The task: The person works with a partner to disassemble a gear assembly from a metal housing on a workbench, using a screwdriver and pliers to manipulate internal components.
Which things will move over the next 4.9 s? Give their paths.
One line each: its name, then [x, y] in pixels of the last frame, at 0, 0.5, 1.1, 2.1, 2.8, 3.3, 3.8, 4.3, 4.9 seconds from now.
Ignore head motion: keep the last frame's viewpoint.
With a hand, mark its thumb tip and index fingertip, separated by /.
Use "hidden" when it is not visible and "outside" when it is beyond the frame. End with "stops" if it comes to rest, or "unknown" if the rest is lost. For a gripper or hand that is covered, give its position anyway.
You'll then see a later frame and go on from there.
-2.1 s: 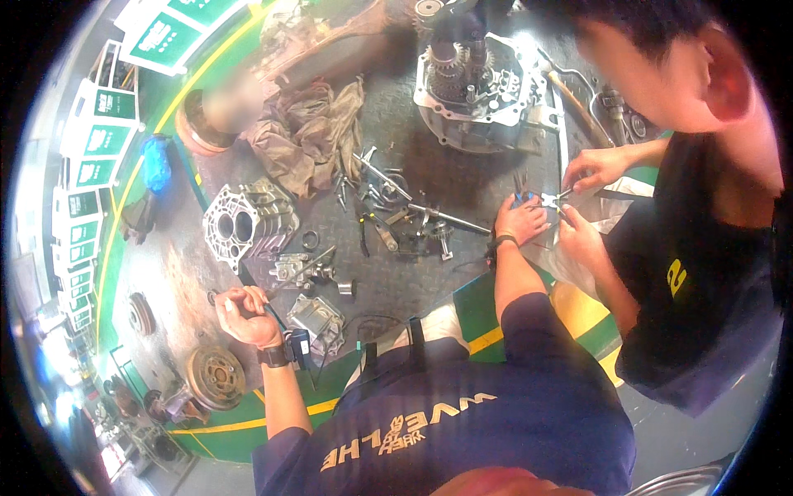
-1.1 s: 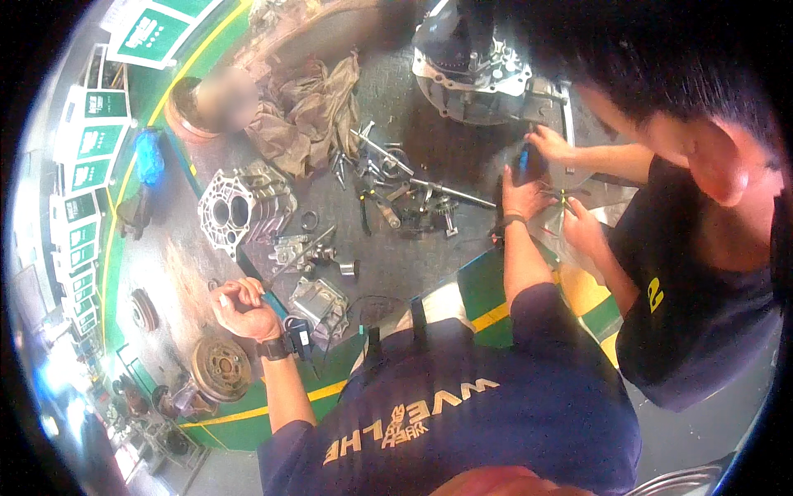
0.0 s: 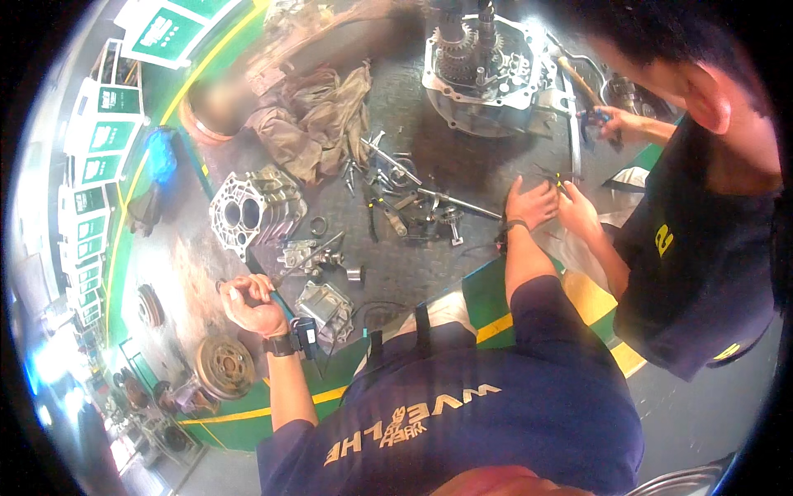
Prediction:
dark-handled screwdriver: [264, 281] [268, 281] [306, 273] [397, 296] [437, 243] [450, 277] [462, 268] [454, 274] [451, 273]
left hand: [228, 291]/[243, 286] [232, 290]/[248, 287] [280, 267]/[299, 266] [282, 308]/[357, 319] [333, 284]/[328, 276] [372, 294]/[365, 288] [373, 292]/[365, 283] [376, 299]/[371, 294] [376, 299]/[373, 296]
right hand: [519, 179]/[548, 183] [521, 178]/[551, 180] [486, 190]/[438, 202] [394, 284]/[388, 265] [443, 254]/[448, 239] [453, 283]/[459, 283] [465, 273]/[466, 274] [453, 282]/[458, 282] [456, 278]/[458, 277]

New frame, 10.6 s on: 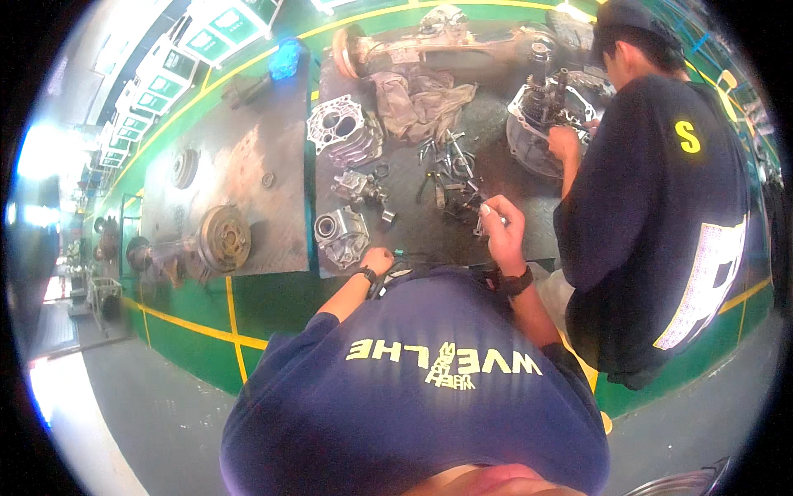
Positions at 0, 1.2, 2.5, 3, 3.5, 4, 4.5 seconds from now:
dark-handled screwdriver: [481, 215] [483, 233] [266, 128] [265, 114] [293, 110] [289, 87] [458, 205]
left hand: [390, 259]/[390, 257] [381, 259]/[384, 256] [346, 225]/[342, 212] [356, 224]/[348, 212] [360, 218]/[351, 206] [358, 212]/[350, 207] [361, 217]/[352, 217]
right hand: [484, 209]/[483, 218] [495, 211]/[493, 221] [272, 105]/[276, 113] [263, 83]/[264, 90] [296, 59]/[300, 70] [289, 28]/[288, 37] [474, 169]/[472, 180]

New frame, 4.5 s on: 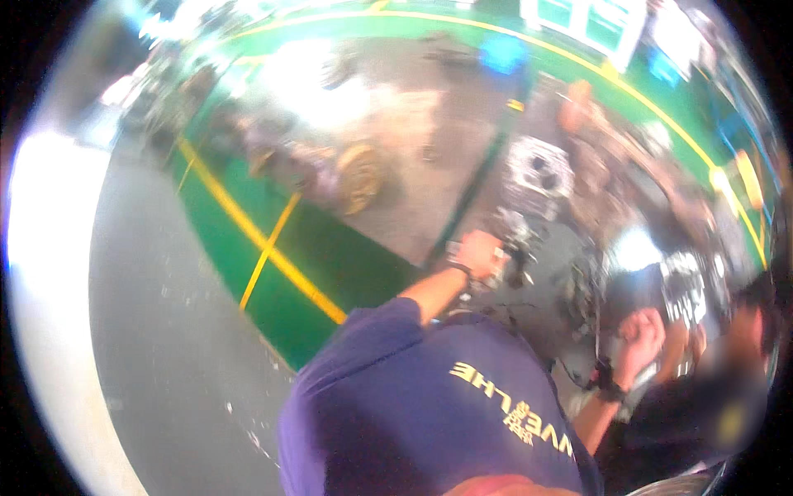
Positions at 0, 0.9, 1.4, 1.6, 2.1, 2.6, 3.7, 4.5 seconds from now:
dark-handled screwdriver: [616, 334] [600, 365] [606, 380] stops
left hand: [504, 261]/[494, 253] [489, 234]/[475, 228] [490, 236]/[478, 232] stops
right hand: [642, 318]/[635, 324] [604, 368]/[602, 366] [613, 385]/[609, 382] [614, 386]/[610, 382] [611, 380]/[606, 379] stops

